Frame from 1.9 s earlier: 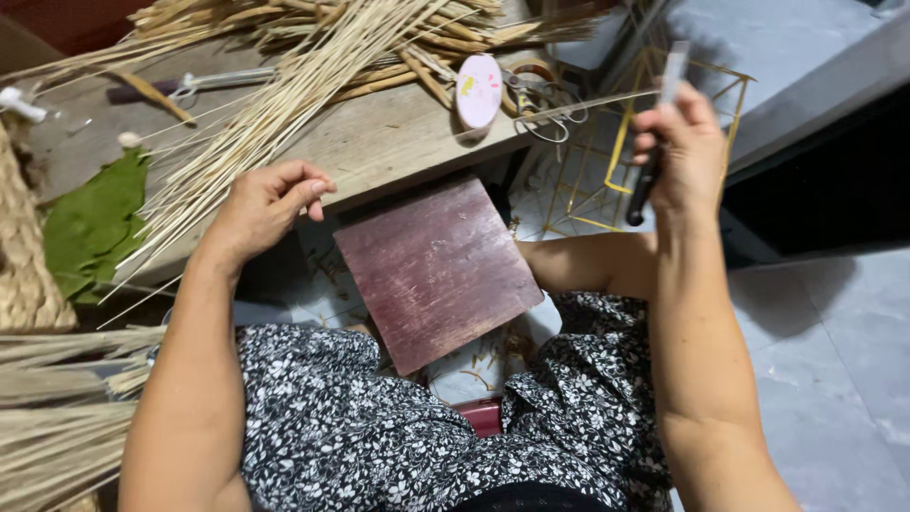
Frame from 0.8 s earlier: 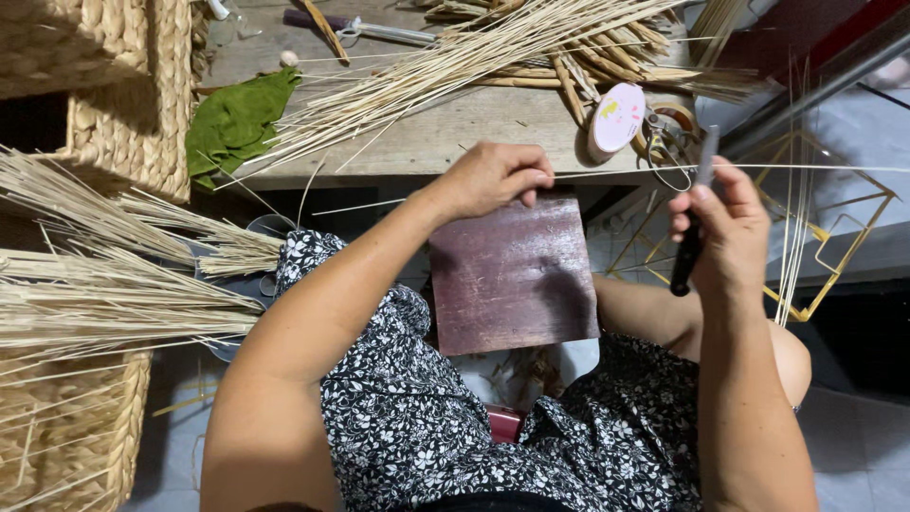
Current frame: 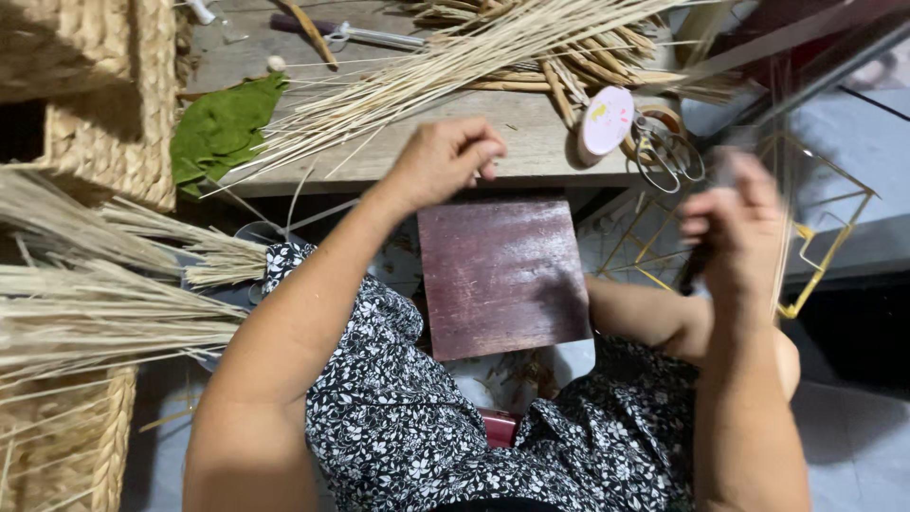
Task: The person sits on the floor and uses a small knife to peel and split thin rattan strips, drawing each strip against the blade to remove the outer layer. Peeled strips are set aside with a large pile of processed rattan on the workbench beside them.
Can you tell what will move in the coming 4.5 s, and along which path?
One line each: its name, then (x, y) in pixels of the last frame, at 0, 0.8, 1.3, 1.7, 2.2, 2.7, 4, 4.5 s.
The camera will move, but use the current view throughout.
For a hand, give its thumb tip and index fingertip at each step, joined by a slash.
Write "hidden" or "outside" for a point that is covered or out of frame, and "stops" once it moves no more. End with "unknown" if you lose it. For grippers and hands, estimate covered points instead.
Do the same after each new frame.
small black-handled knife: (710, 220) (617, 229) (640, 217) (654, 215) (677, 214) (683, 213) (684, 213) (644, 218)
long thin rattan strip: (597, 110) (581, 193) (588, 184) (582, 184) (570, 186) (571, 186) (567, 189) (577, 193)
left hand: (499, 145)/(496, 157) (522, 205)/(521, 209) (516, 201)/(513, 207) (509, 201)/(507, 205) (497, 199)/(497, 201) (496, 199)/(495, 203) (497, 201)/(496, 205) (521, 205)/(517, 211)
right hand: (717, 199)/(731, 166) (614, 208)/(611, 179) (641, 198)/(642, 172) (656, 192)/(660, 167) (684, 188)/(688, 165) (692, 188)/(696, 165) (690, 188)/(691, 168) (645, 194)/(643, 174)

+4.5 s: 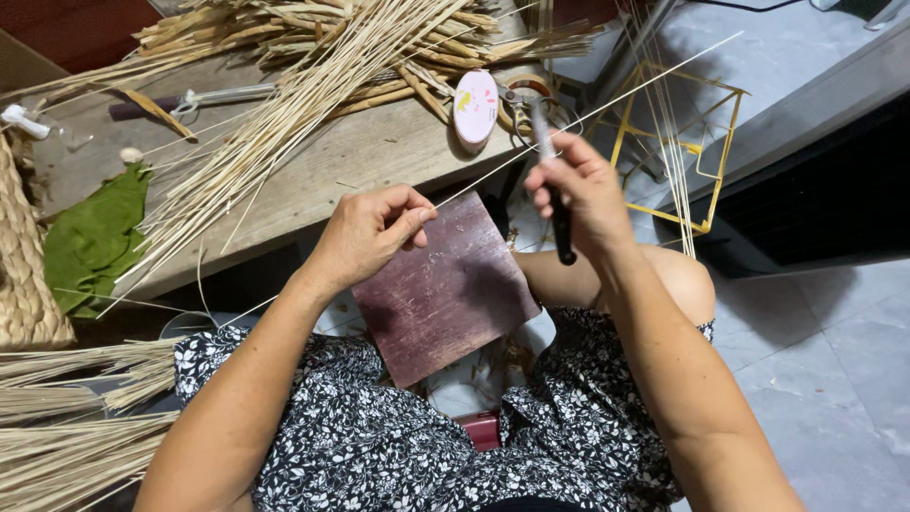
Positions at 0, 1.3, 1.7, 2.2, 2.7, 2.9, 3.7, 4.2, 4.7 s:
small black-handled knife: (552, 182) (508, 216) (545, 187) (518, 211) (504, 216) (528, 199) (503, 221) (498, 224) (559, 181)
long thin rattan strip: (479, 181) (537, 155) (530, 154) (541, 155) (548, 147) (545, 149) (560, 147) (552, 143) (536, 146)
left hand: (428, 212)/(429, 218) (460, 203)/(462, 205) (450, 204)/(452, 208) (464, 205)/(466, 206) (461, 200)/(467, 201) (450, 201)/(454, 205) (461, 203)/(464, 206) (462, 201)/(468, 203) (441, 202)/(445, 206)
right hand: (543, 160)/(536, 141) (500, 199)/(485, 179) (539, 166)/(532, 146) (511, 190)/(500, 169) (496, 200)/(483, 177) (522, 181)/(511, 159) (495, 204)/(482, 184) (490, 207)/(479, 187) (555, 160)/(552, 138)

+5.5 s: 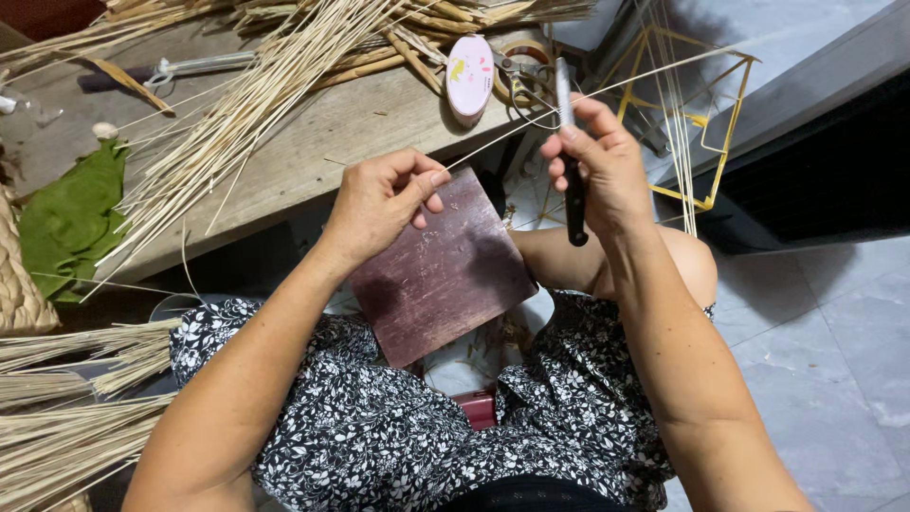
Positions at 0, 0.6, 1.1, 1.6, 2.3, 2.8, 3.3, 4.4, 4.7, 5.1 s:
small black-handled knife: (569, 151) (534, 173) (578, 147) (552, 162) (566, 152) (519, 190) (558, 157) (555, 158) (500, 203) (563, 155)
left hand: (442, 174)/(446, 179) (442, 178)/(447, 181) (440, 180)/(443, 184) (448, 173)/(453, 178) (450, 172)/(454, 179) (455, 175)/(457, 179) (446, 173)/(448, 182) (437, 177)/(439, 188) (444, 180)/(445, 192) (425, 181)/(428, 196)
right hand: (564, 127)/(560, 100) (527, 155)/(517, 129) (572, 124)/(570, 97) (542, 146)/(534, 119) (560, 134)/(557, 104) (510, 172)/(499, 149) (550, 137)/(544, 110) (549, 137)/(545, 112) (494, 186)/(483, 158) (557, 134)/(555, 106)

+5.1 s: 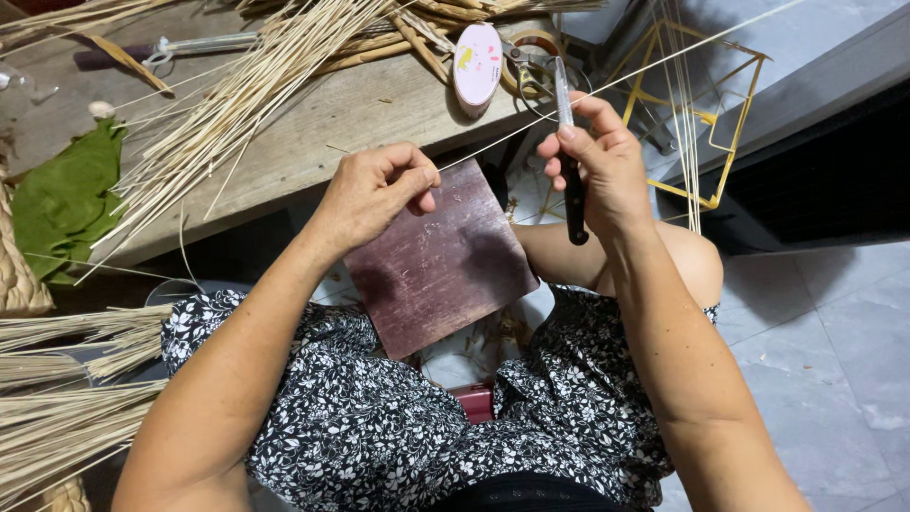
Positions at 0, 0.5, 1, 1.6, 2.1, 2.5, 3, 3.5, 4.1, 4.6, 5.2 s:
small black-handled knife: (569, 149) (556, 151) (552, 153) (521, 179) (562, 150) (529, 169) (594, 138) (667, 123) (535, 178) (759, 135) (726, 169)
long thin rattan strip: (540, 119) (527, 124) (534, 118) (480, 159) (476, 137) (460, 157) (384, 139) (313, 131) (230, 204) (687, 33) (676, 123)
left hand: (428, 171)/(431, 187) (415, 175)/(413, 186) (421, 188)/(411, 117) (452, 179)/(459, 176) (365, 178)/(373, 164) (430, 182)/(439, 182) (318, 168)/(334, 166) (246, 163)/(261, 162) (422, 167)/(423, 158) (305, 82)/(308, 54) (302, 83)/(304, 65)
right hand: (563, 127)/(563, 99) (551, 133)/(546, 106) (547, 133)/(544, 107) (515, 156)/(506, 134) (559, 128)/(557, 102) (524, 150)/(516, 126) (594, 114)/(595, 86) (683, 94)/(693, 67) (512, 177)/(514, 156) (726, 126)/(731, 116) (695, 146)/(712, 147)

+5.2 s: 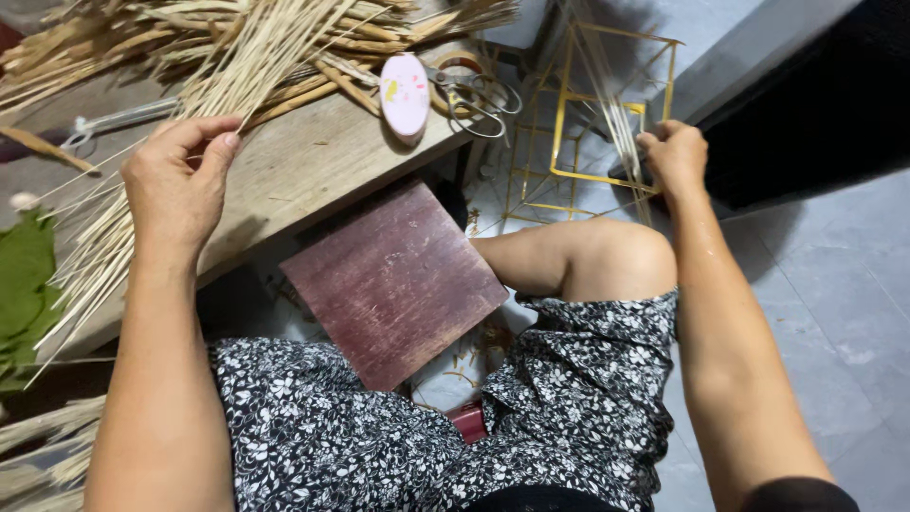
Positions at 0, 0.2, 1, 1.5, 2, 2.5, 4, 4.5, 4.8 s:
small black-handled knife: (668, 148) (668, 97) (526, 189) (514, 173) (497, 164) (449, 193) (470, 195) (501, 160) (554, 122)
long thin rattan strip: hidden hidden (221, 150) (170, 151) (247, 162) (369, 209) (390, 189) (382, 194) (361, 191)
left hand: (234, 137)/(233, 120) (195, 132)/(193, 119) (232, 147)/(231, 140) (179, 126)/(180, 117) (255, 162)/(257, 159) (381, 204)/(385, 199) (394, 188)/(397, 191) (405, 181)/(402, 182) (383, 181)/(381, 182)
right hand: (636, 131)/(652, 129) (652, 111)/(648, 84) (515, 197)/(504, 165) (503, 178)/(489, 152) (479, 155)/(461, 143) (431, 181)/(413, 157) (463, 186)/(443, 158) (489, 145)/(476, 120) (549, 101)/(542, 71)

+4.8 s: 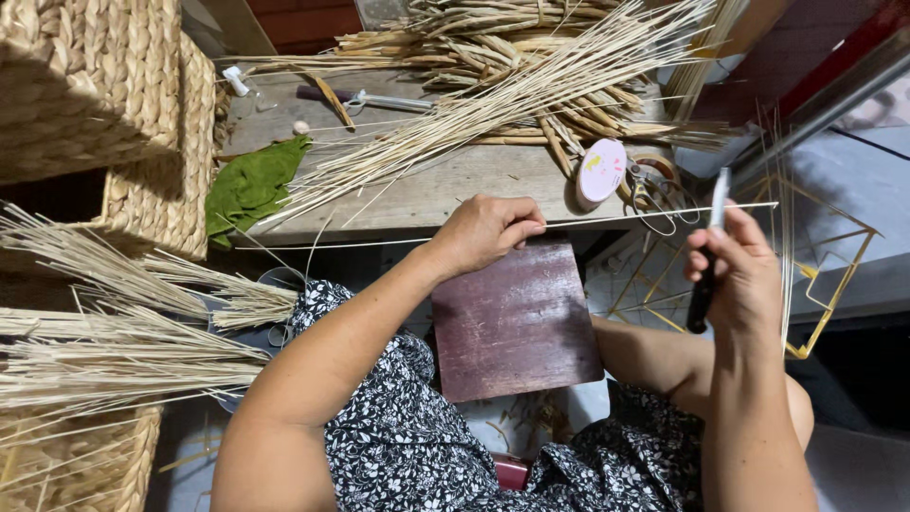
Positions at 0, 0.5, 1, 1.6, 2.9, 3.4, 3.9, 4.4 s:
small black-handled knife: (710, 249) (788, 252) (607, 275) (605, 270) (680, 250) (649, 255) (711, 248) (637, 262)
long thin rattan strip: (512, 228) (505, 216) (527, 241) (531, 247) (476, 232) (496, 240) (483, 232) (490, 229)
left hand: (541, 227)/(537, 228) (524, 211)/(521, 216) (550, 238)/(548, 242) (534, 246)/(536, 251) (486, 226)/(487, 233) (502, 235)/(503, 241) (492, 232)/(491, 238) (502, 221)/(505, 230)
right hand: (715, 229)/(718, 202) (800, 226)/(810, 200) (606, 259)/(600, 223) (600, 253)/(594, 225) (686, 236)/(697, 191) (648, 240)/(660, 201) (720, 230)/(725, 202) (638, 242)/(642, 203)

